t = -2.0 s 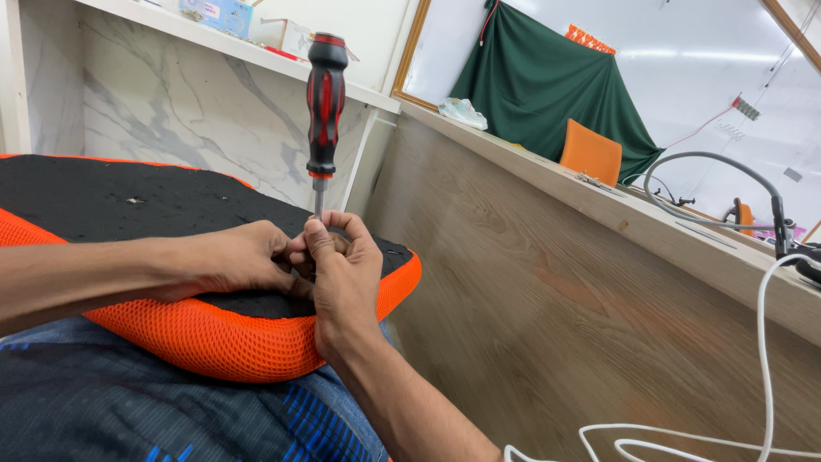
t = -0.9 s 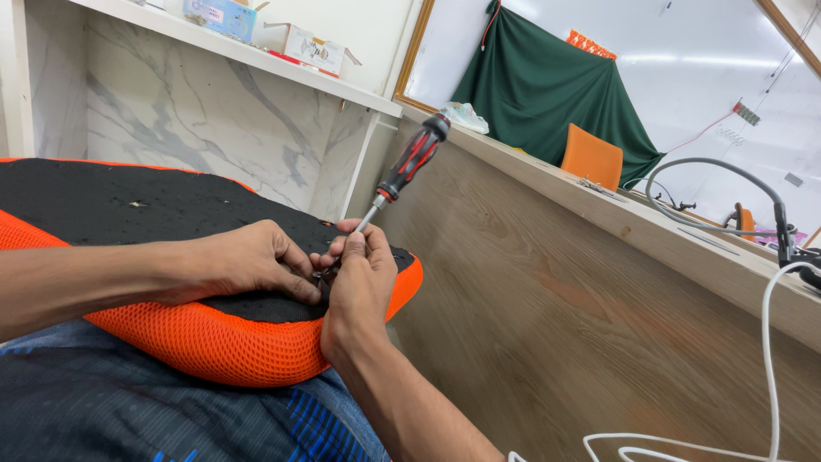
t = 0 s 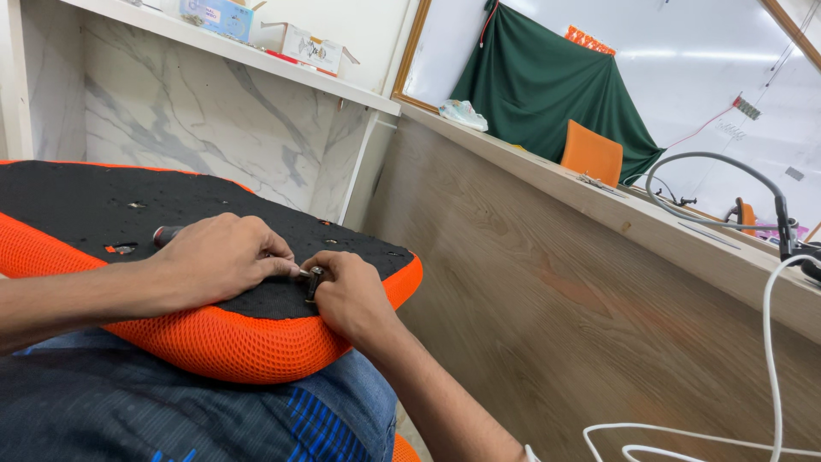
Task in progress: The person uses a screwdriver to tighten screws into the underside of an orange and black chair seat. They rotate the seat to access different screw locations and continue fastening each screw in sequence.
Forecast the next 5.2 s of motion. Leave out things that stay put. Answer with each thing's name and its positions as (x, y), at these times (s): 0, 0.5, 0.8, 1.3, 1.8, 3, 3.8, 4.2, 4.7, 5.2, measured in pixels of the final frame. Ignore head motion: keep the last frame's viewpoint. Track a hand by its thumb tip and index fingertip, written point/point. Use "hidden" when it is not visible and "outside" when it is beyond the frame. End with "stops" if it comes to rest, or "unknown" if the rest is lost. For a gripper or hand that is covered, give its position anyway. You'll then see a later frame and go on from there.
right hand: (321, 275)/(305, 269) (305, 277)/(305, 282) (307, 287)/(298, 278) (302, 291)/(295, 266) (311, 295)/(304, 275) (306, 293)/(306, 261) (312, 291)/(312, 262) (307, 294)/(317, 267) (300, 295)/(314, 269) (304, 288)/(299, 259)

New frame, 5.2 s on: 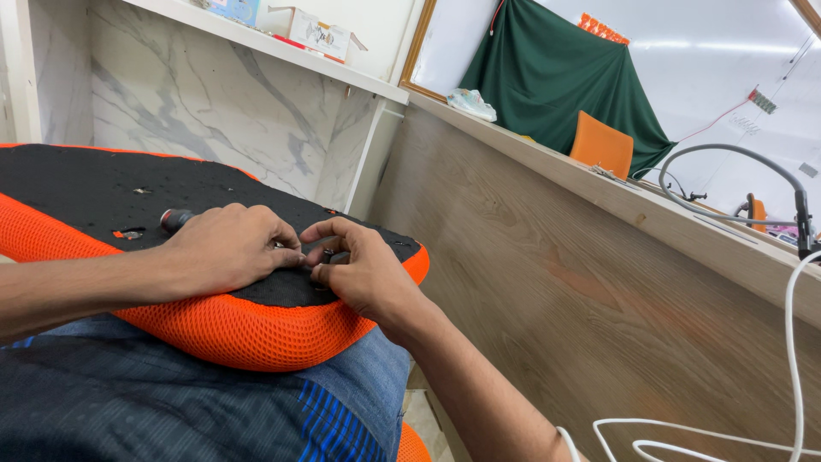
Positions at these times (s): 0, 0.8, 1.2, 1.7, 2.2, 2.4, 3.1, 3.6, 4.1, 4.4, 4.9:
red and black screwdriver: (176, 219) (173, 220) (172, 218) (174, 220) (200, 220) (296, 258) (290, 232) (303, 241) hidden hidden hidden
spare black screws: hidden hidden hidden hidden hidden hidden hidden (289, 243) (283, 248) (270, 241) hidden
left hand: (296, 259)/(293, 252) (295, 259)/(292, 252) (295, 260)/(292, 253) (295, 258)/(292, 252) (307, 258)/(311, 249) (294, 237)/(312, 229) (281, 238)/(320, 233) (295, 252)/(332, 208) (295, 267)/(334, 212) (286, 260)/(321, 238) (280, 257)/(306, 239)
right hand: (308, 274)/(303, 245) (312, 279)/(312, 250) (309, 278)/(309, 249) (315, 257)/(312, 225) (321, 245)/(315, 239) (322, 250)/(321, 237) (308, 266)/(300, 254) (304, 261)/(315, 235) (304, 256)/(297, 244) (298, 261)/(303, 255) (297, 264)/(304, 258)

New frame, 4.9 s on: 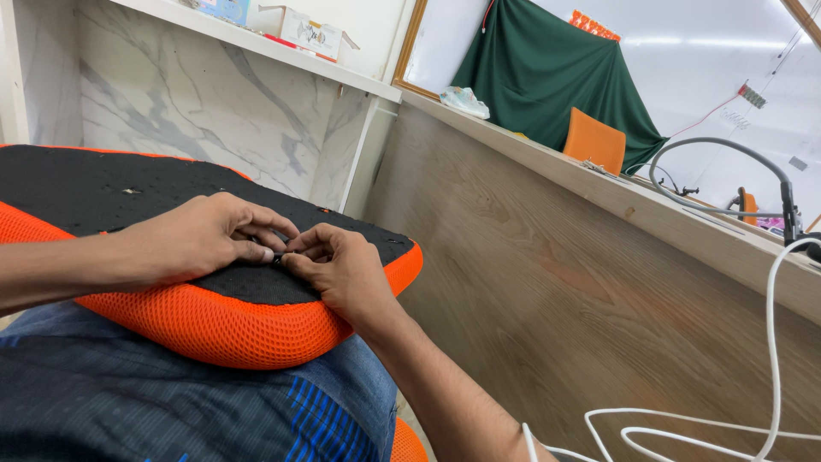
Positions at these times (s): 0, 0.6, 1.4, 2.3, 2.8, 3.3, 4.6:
red and black screwdriver: hidden (273, 226) (260, 244) stops
black screw: (278, 258) (278, 252) (275, 256) (296, 264) (307, 268) (308, 264) hidden
left hand: (269, 252)/(296, 235) (276, 268)/(268, 264) (269, 230)/(260, 230) (261, 219)/(247, 225) stops
right hand: (287, 259)/(293, 253) (291, 258)/(294, 250) (286, 264)/(285, 250) (287, 271)/(309, 275) (297, 277)/(299, 277) (291, 280)/(308, 280) (289, 266)/(308, 271)

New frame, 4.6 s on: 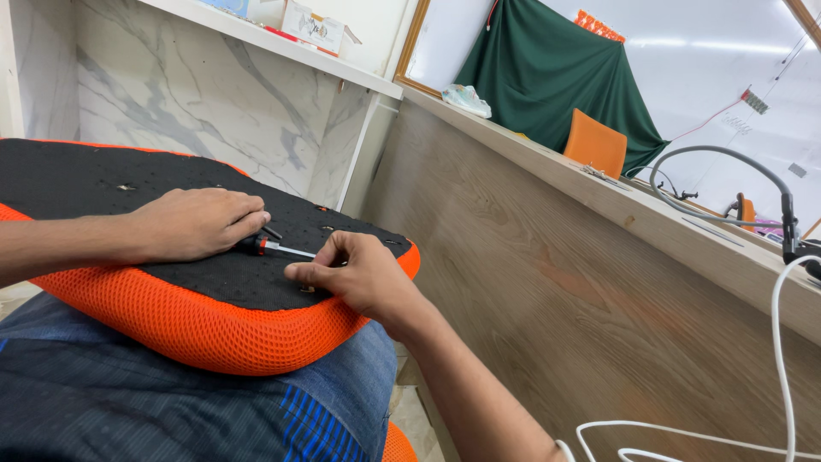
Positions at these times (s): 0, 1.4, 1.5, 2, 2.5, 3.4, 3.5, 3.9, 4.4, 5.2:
red and black screwdriver: (257, 244) (272, 236) (289, 227) (381, 194) (371, 164) (365, 160) (362, 158) (363, 157) (343, 153) (357, 161)
spare black screws: (272, 232) (272, 228) (268, 232) hidden hidden hidden hidden hidden (276, 229) (282, 246)
left hand: (261, 220)/(247, 227) (272, 211)/(269, 215) (267, 211)/(266, 218) (269, 195)/(256, 219) (282, 205)/(292, 221) (306, 222)/(302, 248) (308, 223)/(302, 248) (311, 233)/(313, 255) (318, 252)/(318, 251) (318, 271)/(325, 275)
right hand: (291, 270)/(309, 275) (324, 264)/(317, 264) (330, 253)/(321, 260) (346, 222)/(347, 219) (334, 214)/(333, 206) (332, 213)/(328, 206) (330, 214)/(325, 208) (332, 214)/(326, 208) (311, 219)/(317, 214) (334, 208)/(319, 205)

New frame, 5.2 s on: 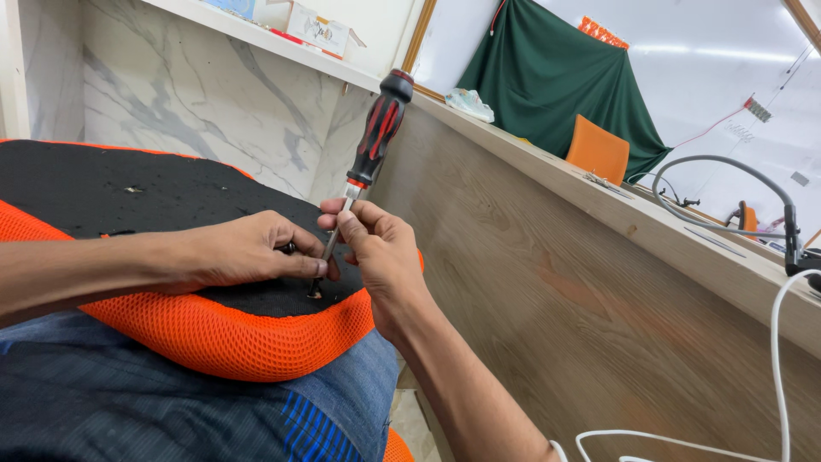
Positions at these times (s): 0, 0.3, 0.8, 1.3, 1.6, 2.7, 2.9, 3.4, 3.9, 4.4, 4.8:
left hand: (323, 273)/(329, 278) (325, 275)/(329, 279) (323, 279)/(320, 279) (327, 278)/(320, 281) (327, 283)/(308, 283) (328, 286)/(311, 288) (330, 285)/(316, 284) (327, 284)/(318, 287) (329, 286)/(317, 290) (326, 283)/(310, 290) (323, 282)/(319, 286)
right hand: (341, 211)/(326, 208) (335, 212)/(326, 210) (330, 214)/(326, 214) (327, 214)/(320, 218) (327, 214)/(323, 217) (332, 219)/(325, 223) (332, 217)/(325, 224) (325, 222)/(323, 221) (320, 223)/(323, 224) (329, 223)/(334, 230) (332, 219)/(325, 222)

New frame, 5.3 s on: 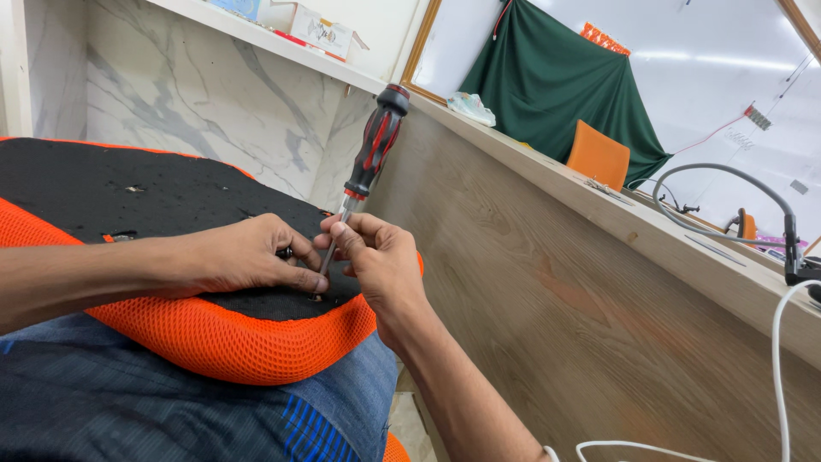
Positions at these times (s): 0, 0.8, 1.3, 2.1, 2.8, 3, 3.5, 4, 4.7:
red and black screwdriver: (363, 176) (342, 168) (360, 176) (365, 183) (357, 182) (348, 177) (347, 180) (348, 179) (359, 182)

